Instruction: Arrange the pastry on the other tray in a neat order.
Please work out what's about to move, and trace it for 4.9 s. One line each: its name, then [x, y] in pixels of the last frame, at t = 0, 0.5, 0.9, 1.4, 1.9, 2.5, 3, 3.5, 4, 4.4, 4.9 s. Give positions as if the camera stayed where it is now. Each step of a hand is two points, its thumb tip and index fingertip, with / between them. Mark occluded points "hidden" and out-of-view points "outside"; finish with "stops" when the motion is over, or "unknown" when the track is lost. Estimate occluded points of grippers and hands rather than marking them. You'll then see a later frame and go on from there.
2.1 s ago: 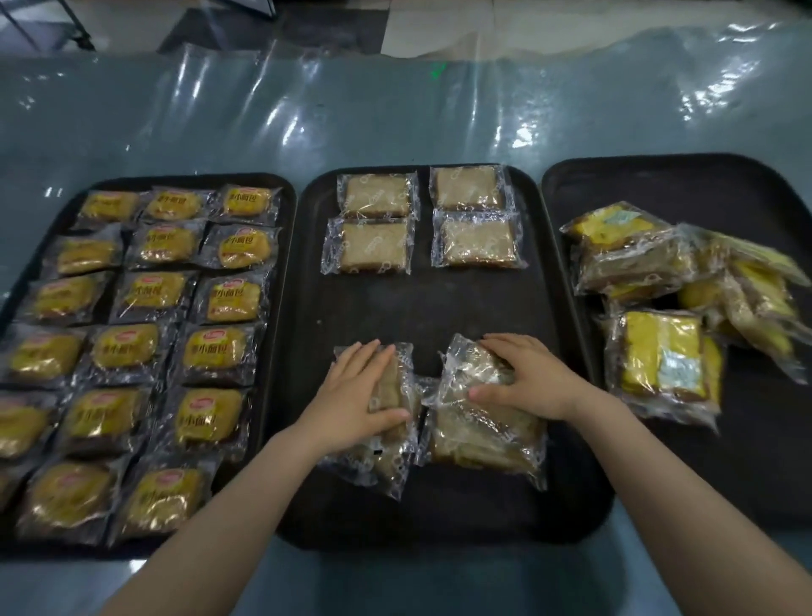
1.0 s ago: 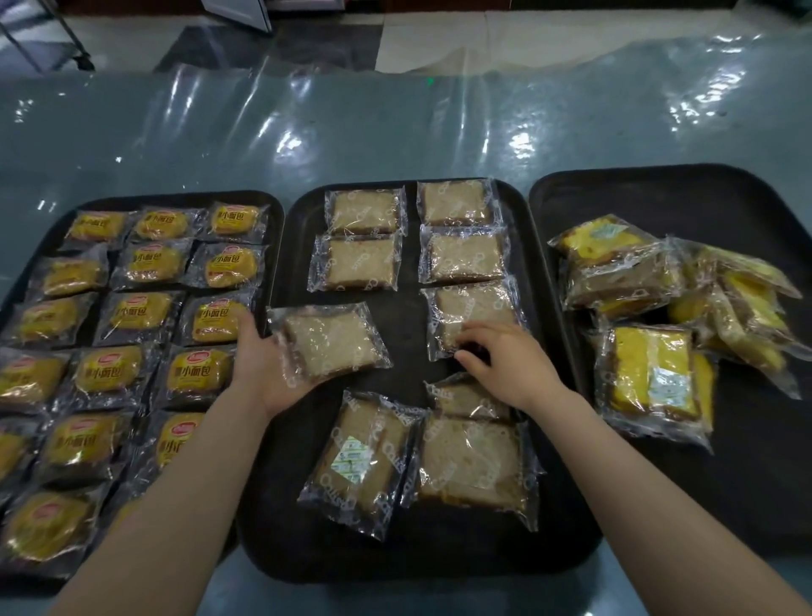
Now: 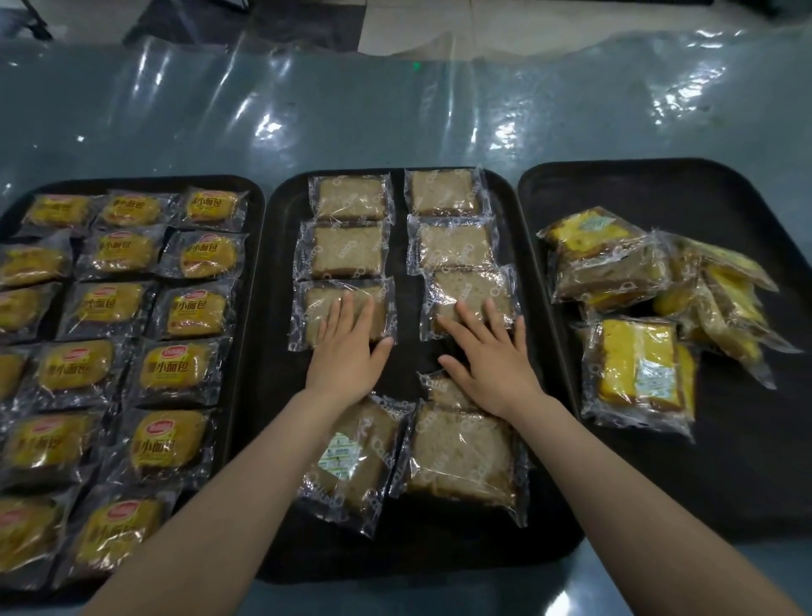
wrapped brown pastry: [353, 460] [349, 468] [339, 422] [353, 420] [348, 401] [333, 394] [333, 394] [333, 394] [332, 400] [340, 400] [340, 400]
wrapped brown pastry: [453, 392] [474, 418] [507, 402] [500, 374] [497, 371] [497, 371] [497, 371] [497, 371] [489, 381] [472, 384] [472, 363]
wrapped brown pastry: [462, 457] [462, 457] [462, 457] [462, 457] [441, 460] [455, 481] [346, 506] [336, 538] [362, 514] stops
left hand: [388, 334]/[367, 289] [355, 478]/[321, 405] [320, 416]/[323, 356] [370, 443]/[377, 390] [354, 428]/[369, 378] [329, 482]/[302, 421] [283, 549]/[264, 476] [316, 505]/[302, 434] [381, 456]/[351, 391] stops
right hand: [441, 352]/[441, 312] [467, 430]/[481, 373] [530, 367]/[523, 344] [478, 426]/[474, 386] [460, 510]/[434, 441] [450, 513]/[441, 452] [346, 527]/[334, 466] [460, 465]/[457, 418] [459, 437]/[458, 369] [445, 362]/[460, 372] [444, 419]/[429, 369]

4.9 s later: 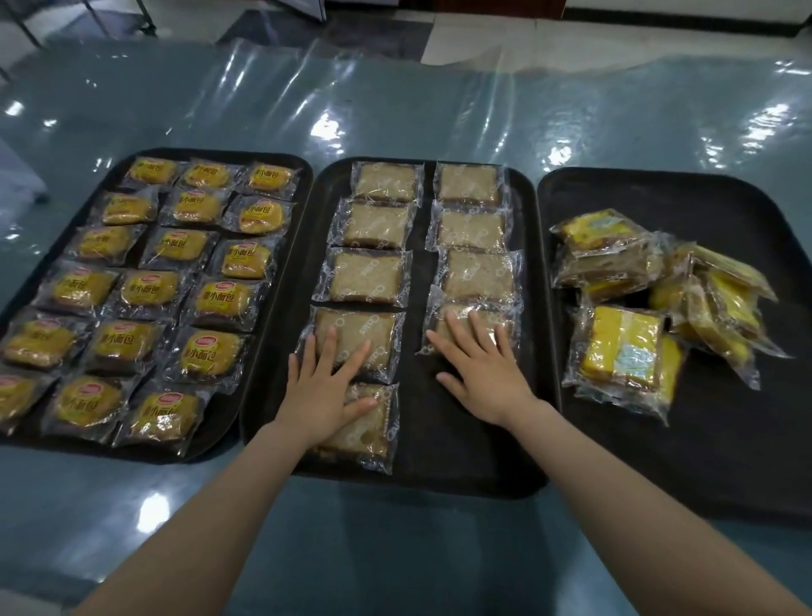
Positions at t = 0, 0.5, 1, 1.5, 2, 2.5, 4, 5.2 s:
wrapped brown pastry: [608, 264] [608, 264] [606, 271] [489, 383] [459, 415] [457, 426] stops
wrapped yellow pastry: [599, 231] [599, 231] [599, 231] [599, 231] [599, 231] [599, 231] [610, 238] [590, 208]
wrapped yellow pastry: [728, 271] [728, 271] [728, 271] [728, 271] [728, 271] [728, 271] [744, 254] [688, 200]
wrapped yellow pastry: hidden hidden [736, 305] [736, 305] [736, 305] [736, 305] [696, 319] [687, 355]
left hand: [376, 396]/[364, 336] [422, 359]/[409, 302] [456, 347]/[443, 303] [454, 408]/[458, 376] [381, 400]/[375, 352] [384, 395]/[372, 342] [649, 301]/[636, 244] [589, 238]/[597, 211]
right hand: [438, 372]/[431, 328] [560, 312]/[553, 295] [627, 291]/[616, 281] [507, 423]/[502, 417] [443, 414]/[453, 367] [433, 367]/[445, 317] [702, 301]/[719, 258] [718, 206]/[701, 198]

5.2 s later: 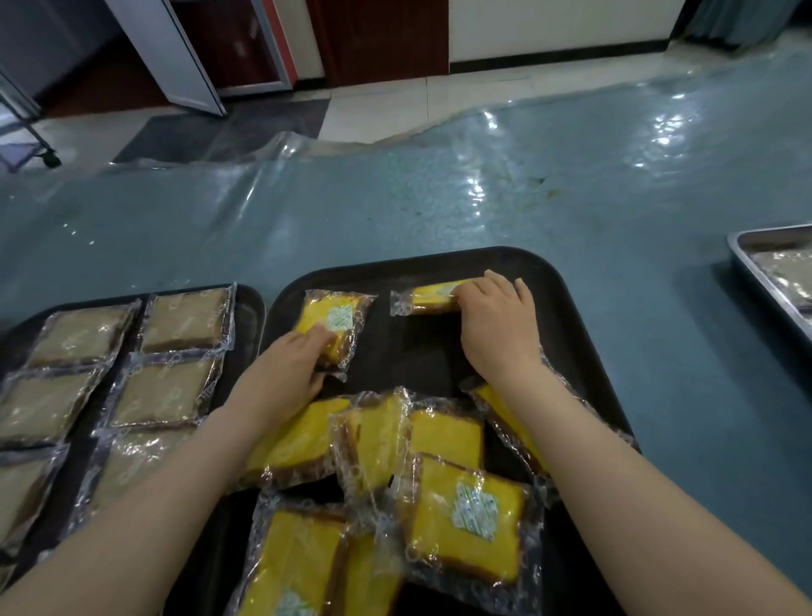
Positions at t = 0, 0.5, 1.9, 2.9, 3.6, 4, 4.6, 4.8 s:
wrapped yellow pastry: [330, 325] [342, 313] stops
wrapped yellow pastry: [438, 297] [443, 309] [472, 295] stops
wrapped yellow pastry: [299, 438] [299, 438] [302, 449] [327, 389] [331, 402] stops
wrapped yellow pastry: [514, 419] [514, 419] [533, 402] [480, 364] stops
wrapped yellow pastry: [373, 442] [373, 442] [373, 442] [365, 455] [403, 482] [378, 549] [353, 462] [345, 488]
wrapped yellow pastry: [444, 441] [444, 441] [444, 441] [453, 469] [514, 507] [525, 530] [499, 468] [494, 461]
left hand: [327, 369]/[334, 330] [281, 296]/[281, 280] [320, 462]/[311, 389] [336, 433]/[318, 356] [380, 511]/[358, 470] [347, 603]/[326, 564] [380, 459]/[354, 396] [390, 505]/[378, 421]
right hand: [470, 302]/[456, 291] [467, 273]/[455, 263] [505, 461]/[525, 406] [405, 476]/[391, 431] [476, 540]/[542, 449] [508, 569]/[547, 491] [468, 469]/[484, 408] [457, 445]/[469, 377]

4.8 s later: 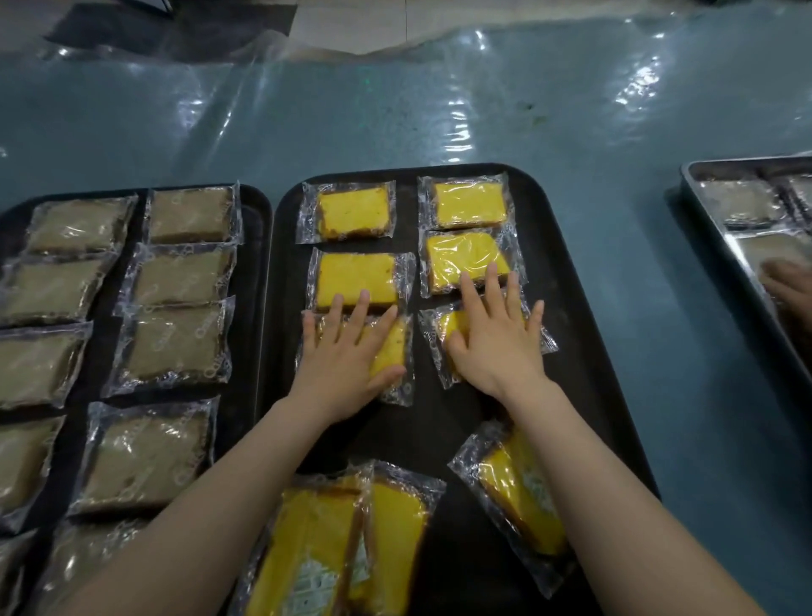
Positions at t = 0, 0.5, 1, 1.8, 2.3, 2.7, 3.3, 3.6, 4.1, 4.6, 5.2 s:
wrapped yellow pastry: [362, 353] [366, 341] [362, 333] stops
wrapped yellow pastry: [520, 495] [520, 495] [520, 495] [490, 500] [508, 499] [505, 476] [536, 511] stops
wrapped yellow pastry: [400, 540] [400, 540] [400, 540] [400, 540] [400, 540] [400, 540] [402, 542] [432, 557] [466, 567] [464, 583] [464, 583]
wrapped yellow pastry: [304, 556] [304, 556] [304, 556] [304, 556] [304, 556] [304, 556] [299, 579] [318, 568] [316, 461] [254, 455] [352, 488]
wrapped yellow pastry: [359, 565] [359, 565] [359, 565] [359, 565] [359, 565] [359, 565] [359, 565] [359, 565] [359, 565] [345, 508] [396, 421]
left hand: [402, 362]/[390, 300] [406, 344]/[383, 286] [374, 418]/[368, 360] [345, 529]/[318, 452] [343, 525]/[320, 451] [342, 524]/[319, 453] [305, 534]/[296, 498] [314, 514]/[292, 494] [272, 451]/[271, 448] [220, 455]/[192, 424] [278, 492]/[313, 466]
right hand: [454, 322]/[466, 267] [444, 296]/[462, 256] [496, 389]/[505, 345] [501, 517]/[500, 515] [529, 447]/[533, 406] [519, 486]/[489, 423] [403, 563]/[410, 496] [477, 577]/[470, 558] [520, 567]/[509, 557] [377, 488]/[393, 436] [425, 421]/[415, 391]

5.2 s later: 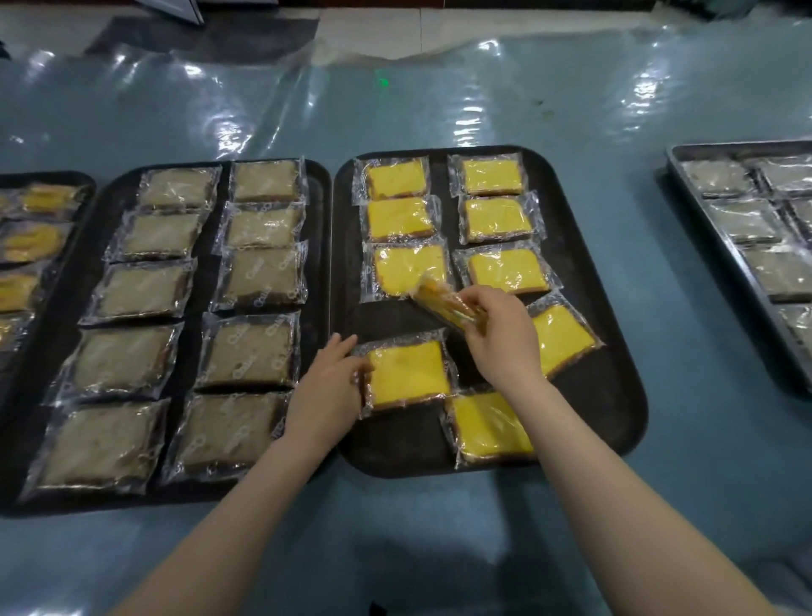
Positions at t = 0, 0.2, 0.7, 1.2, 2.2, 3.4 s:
wrapped yellow pastry: [558, 337] [558, 337] [558, 337] [549, 340] [536, 329] [531, 328]
wrapped yellow pastry: [492, 425] [492, 425] [492, 425] [492, 425] [525, 411] [541, 410]
wrapped yellow pastry: [406, 372] [406, 370] [401, 404] [406, 407] [418, 415] [432, 422]
wrapped yellow pastry: [447, 305] [408, 314] [396, 332] [403, 335] [403, 335] [418, 339]
left hand: [350, 375]/[375, 360] [420, 392]/[405, 344] [408, 429]/[407, 381] [422, 398]/[408, 348] [457, 418]/[434, 359] [464, 391]/[444, 333]
right hand: [463, 319]/[457, 295] [440, 327]/[421, 305] [413, 360]/[399, 346] [517, 365]/[527, 337] [526, 407]/[536, 370] [494, 359]/[500, 316]

